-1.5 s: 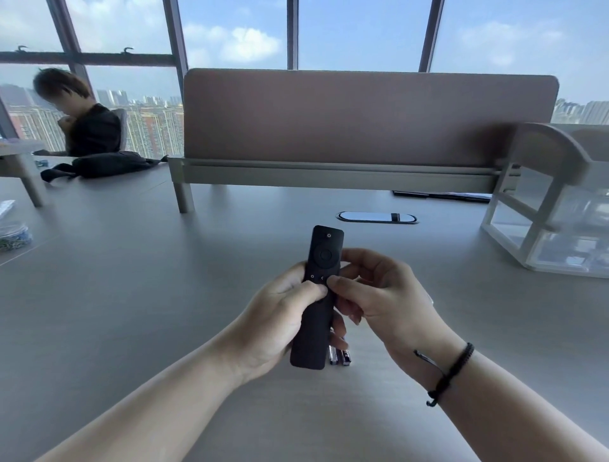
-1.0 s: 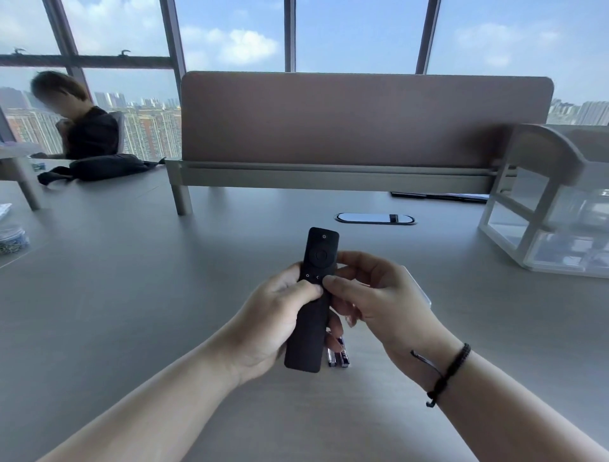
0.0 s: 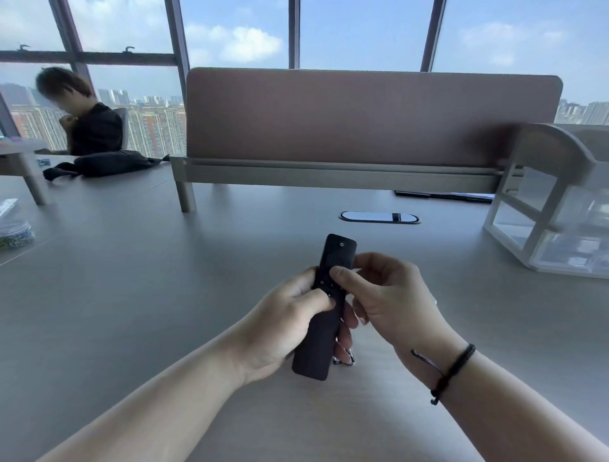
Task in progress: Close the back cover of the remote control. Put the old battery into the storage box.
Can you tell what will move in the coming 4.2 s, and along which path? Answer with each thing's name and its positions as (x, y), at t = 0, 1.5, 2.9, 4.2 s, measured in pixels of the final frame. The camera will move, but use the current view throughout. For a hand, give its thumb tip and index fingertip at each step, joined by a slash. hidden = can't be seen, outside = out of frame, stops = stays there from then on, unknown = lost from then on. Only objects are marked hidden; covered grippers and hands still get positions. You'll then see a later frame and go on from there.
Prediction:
black remote control: (324, 307) (321, 309) (273, 299) (273, 299)
small clear plastic storage box: (422, 287) (422, 287) (422, 287) (367, 301)
pair of black batteries: (344, 355) (344, 355) (344, 355) (317, 291)
left hand: (334, 302)/(354, 295) (329, 300)/(346, 305) (365, 310)/(335, 275) (350, 281)/(342, 270)
right hand: (336, 268)/(336, 276) (344, 263)/(339, 289) (394, 238)/(394, 247) (359, 327)/(359, 289)

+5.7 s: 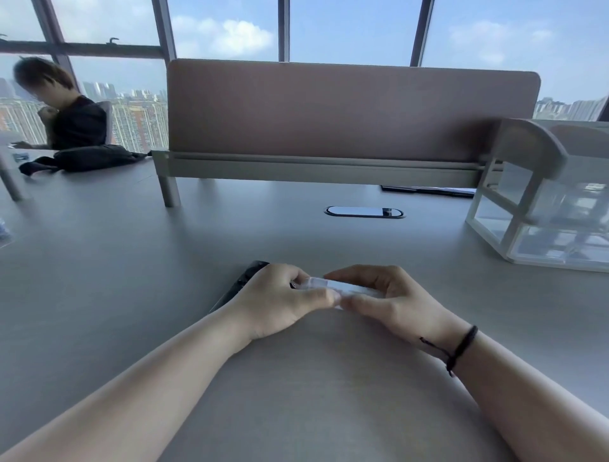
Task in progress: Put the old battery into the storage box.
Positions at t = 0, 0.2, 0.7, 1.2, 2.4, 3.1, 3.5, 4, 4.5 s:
small clear plastic storage box: (340, 290) (337, 288) (339, 296) (353, 296) (331, 315) (347, 302) (350, 294) (346, 296) (342, 303)
pair of black batteries: hidden hidden (287, 281) (303, 296) (330, 318) (335, 310) (328, 310) (320, 301) (316, 303)
left hand: (339, 295)/(321, 299) (338, 295)/(318, 291) (334, 320)/(320, 290) (343, 333)/(338, 285) (350, 329)/(338, 304) (365, 324)/(322, 231) (357, 340)/(329, 254) (350, 322)/(329, 291) (345, 330)/(325, 298)
right hand: (342, 302)/(325, 287) (336, 296)/(321, 281) (343, 282)/(326, 272) (369, 243)/(360, 267) (343, 271)/(343, 292) (360, 256)/(355, 269) (362, 241)/(352, 260) (347, 283)/(345, 277) (338, 303)/(338, 290)

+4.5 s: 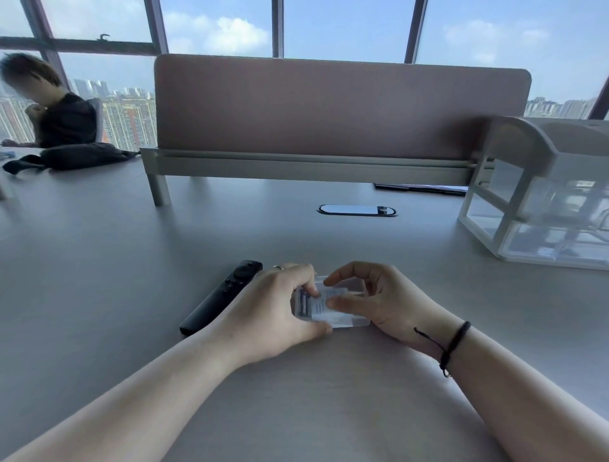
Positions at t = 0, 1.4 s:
small clear plastic storage box: (332, 302) (336, 277)
left hand: (335, 330)/(314, 297) (302, 298)/(257, 290)
right hand: (328, 303)/(328, 289) (340, 286)/(329, 256)

